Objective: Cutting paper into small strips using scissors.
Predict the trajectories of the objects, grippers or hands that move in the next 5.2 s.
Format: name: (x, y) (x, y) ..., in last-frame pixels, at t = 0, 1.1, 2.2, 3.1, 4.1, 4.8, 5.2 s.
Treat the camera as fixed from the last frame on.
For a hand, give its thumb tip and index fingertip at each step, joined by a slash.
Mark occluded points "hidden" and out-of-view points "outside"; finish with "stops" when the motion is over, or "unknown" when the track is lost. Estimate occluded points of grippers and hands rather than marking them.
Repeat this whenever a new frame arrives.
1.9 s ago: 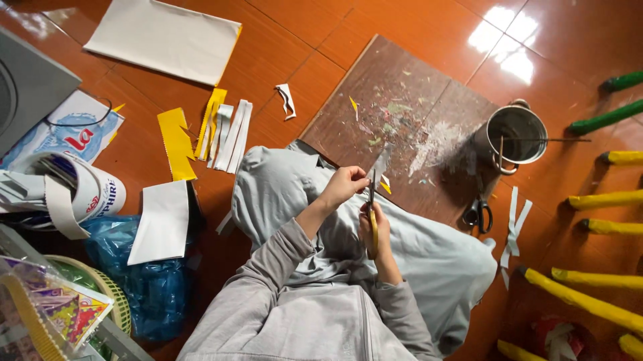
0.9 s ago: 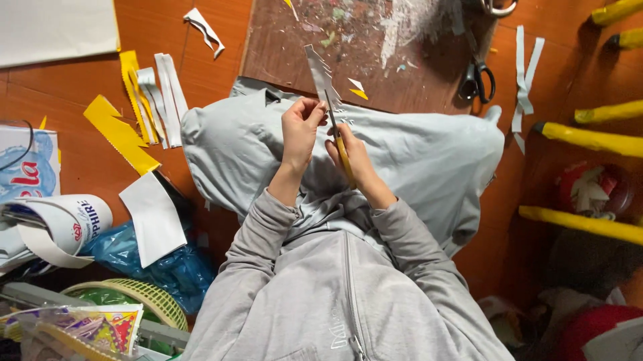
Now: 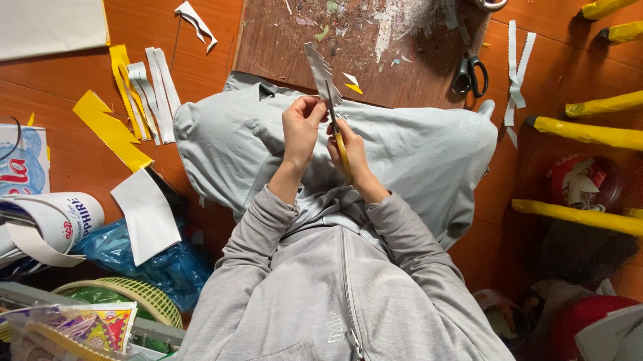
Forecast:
yellow-handled scissors: (337, 133) (336, 133) (335, 137) (335, 130) (342, 113) (338, 125) (363, 106)
fringed white paper piece: (323, 75) (327, 75) (324, 76) (330, 74) (322, 102) (283, 79) (321, 98)
left hand: (324, 101)/(325, 104) (320, 102)/(320, 105) (322, 102)/(322, 104) (323, 102)/(323, 104) (323, 106)/(322, 106) (282, 78)/(290, 81) (321, 101)/(321, 103)
right hand: (331, 139)/(331, 131) (331, 143)/(330, 137) (324, 146)/(323, 134) (329, 142)/(329, 133) (331, 129)/(332, 105) (326, 132)/(325, 123) (340, 112)/(347, 91)

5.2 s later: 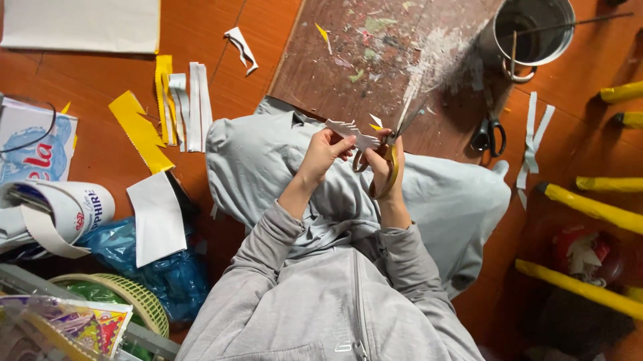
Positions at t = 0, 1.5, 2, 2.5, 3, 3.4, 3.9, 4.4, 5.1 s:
yellow-handled scissors: (390, 146) (352, 154) stops
fringed white paper piece: (353, 134) (342, 117) (341, 119) (346, 122) (349, 124) (359, 133) (360, 128) (354, 135) (359, 135)
left hand: (352, 137)/(350, 139) (338, 119)/(340, 121) (340, 122)/(340, 126) (342, 126)/(343, 129) (334, 111)/(332, 113) (345, 123)/(343, 125) (345, 126)/(343, 126) (339, 128)/(337, 130) (342, 129)/(340, 132)
right hand: (369, 148)/(377, 132) (343, 159)/(339, 152) (342, 167)/(342, 162) (342, 166)/(344, 156) (349, 167)/(348, 155) (345, 163)/(346, 153) (344, 164)/(345, 153) (346, 168)/(344, 161) (348, 166)/(345, 158)

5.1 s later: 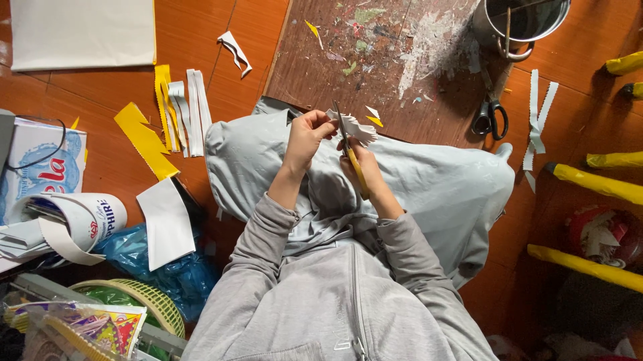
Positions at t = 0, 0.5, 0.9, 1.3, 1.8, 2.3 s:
yellow-handled scissors: (349, 148) (376, 141) (376, 136) (363, 145) (350, 159) (348, 158)
fringed white paper piece: (353, 126) (353, 124) (360, 136) (341, 127) (333, 137) (333, 138)
left hand: (335, 122)/(333, 124) (341, 123)/(337, 125) (360, 141)/(357, 139) (338, 121)/(339, 122) (330, 130)/(331, 138) (330, 134)/(332, 136)
right hand: (344, 159)/(340, 151) (351, 144)/(363, 129) (358, 142)/(370, 131) (359, 153)/(360, 135) (339, 164)/(342, 155) (337, 164)/(342, 155)

